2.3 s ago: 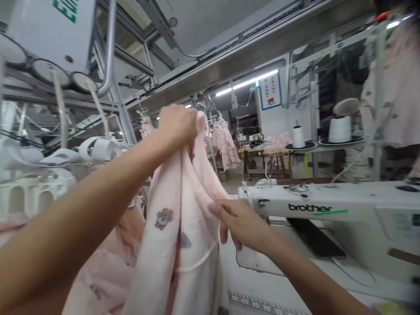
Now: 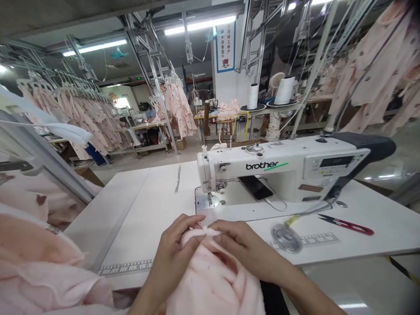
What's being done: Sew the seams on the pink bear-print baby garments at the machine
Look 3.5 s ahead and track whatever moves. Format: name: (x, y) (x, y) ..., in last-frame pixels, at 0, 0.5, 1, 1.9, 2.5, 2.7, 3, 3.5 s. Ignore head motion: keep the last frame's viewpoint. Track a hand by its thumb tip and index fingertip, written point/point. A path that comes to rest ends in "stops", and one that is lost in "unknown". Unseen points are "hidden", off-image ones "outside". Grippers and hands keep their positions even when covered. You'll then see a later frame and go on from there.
pink bear-print baby garment: (213, 278) (210, 258) (211, 247) (212, 251) (210, 259) (212, 259) (212, 257) (213, 247)
left hand: (200, 231)/(203, 214) (208, 212)/(210, 216) (207, 201)/(209, 205) (207, 199)/(209, 200) (207, 198)/(208, 198) stops
right hand: (216, 235)/(213, 247) (217, 210)/(219, 215) (218, 202)/(219, 204) (221, 200)/(223, 202) (220, 196)/(222, 200) (221, 197)/(222, 200) (220, 196)/(222, 200) (225, 190)/(222, 194)

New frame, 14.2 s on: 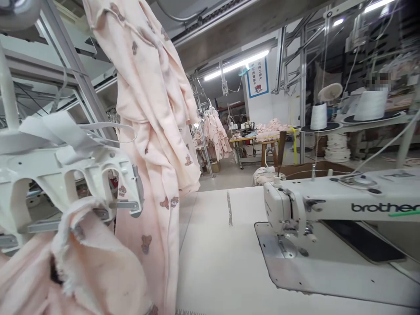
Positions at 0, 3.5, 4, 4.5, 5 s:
pink bear-print baby garment: (92, 267) (173, 207) (202, 242) (228, 274) outside

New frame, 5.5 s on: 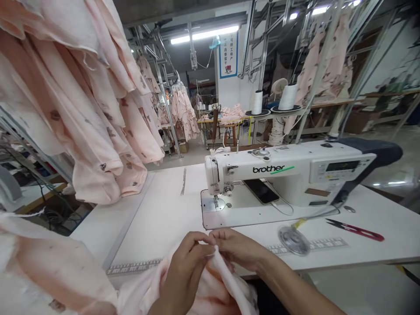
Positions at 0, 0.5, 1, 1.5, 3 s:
pink bear-print baby garment: (207, 289) (205, 272) (218, 252) (217, 250) (217, 257)
left hand: (206, 255)/(216, 255) (202, 232)/(202, 228) (217, 209)/(217, 213) (214, 202)/(215, 204) (212, 199)/(212, 198)
right hand: (209, 242)/(214, 249) (213, 240)/(212, 244) (223, 209)/(225, 215) (224, 203)/(225, 205) (224, 200)/(226, 203)

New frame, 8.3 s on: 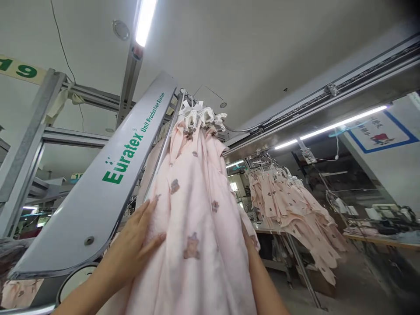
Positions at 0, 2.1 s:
pink bear-print baby garment: (194, 232) (194, 277)

